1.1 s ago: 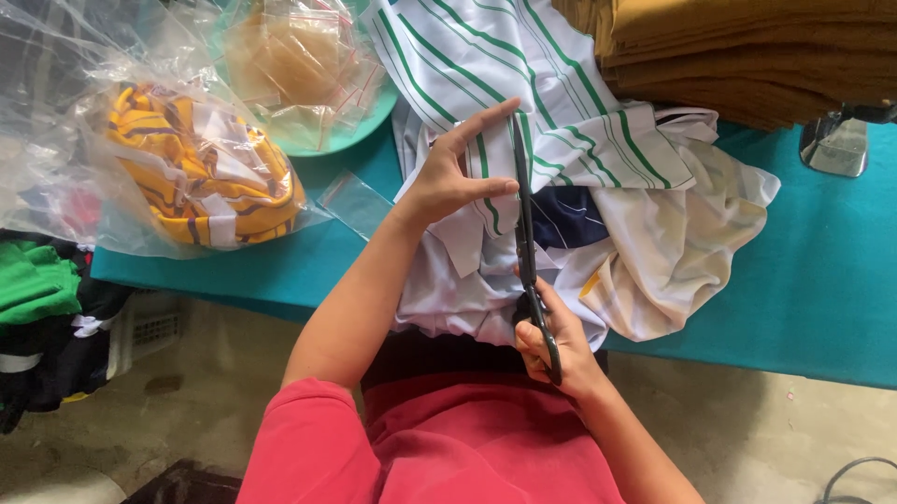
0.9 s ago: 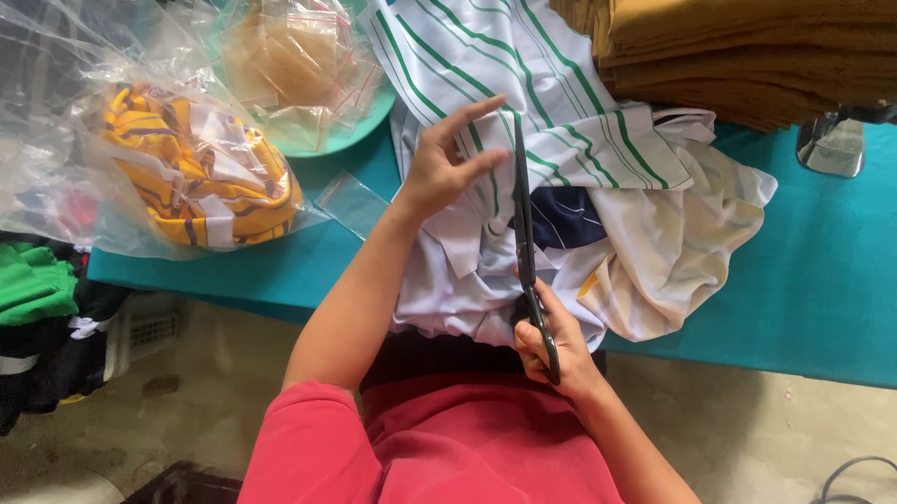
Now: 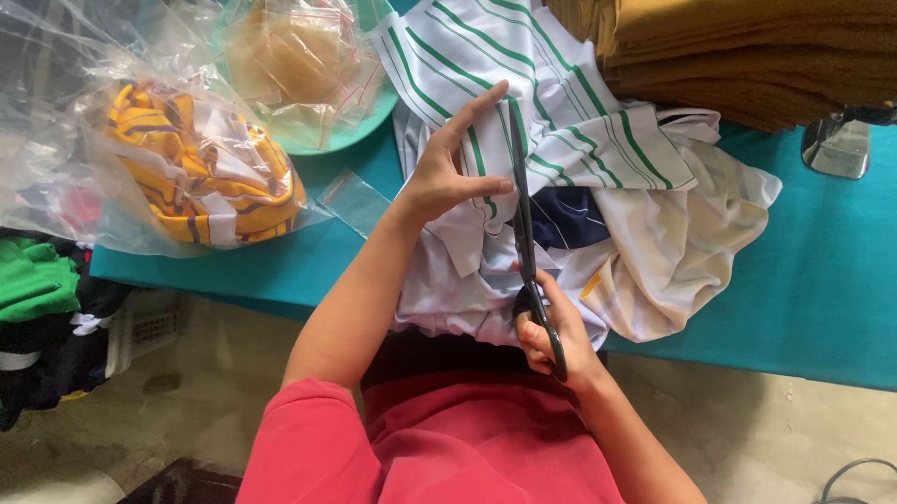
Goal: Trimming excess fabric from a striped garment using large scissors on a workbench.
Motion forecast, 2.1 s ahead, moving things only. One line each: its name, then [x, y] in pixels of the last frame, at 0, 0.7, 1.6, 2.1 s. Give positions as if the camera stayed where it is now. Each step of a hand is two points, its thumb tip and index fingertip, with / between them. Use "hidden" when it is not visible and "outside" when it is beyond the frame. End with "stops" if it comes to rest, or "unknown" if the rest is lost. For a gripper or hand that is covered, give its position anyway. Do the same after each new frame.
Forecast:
left hand: [515, 187]/[503, 87] [509, 159]/[508, 100] [514, 182]/[501, 91] [513, 176]/[507, 97]

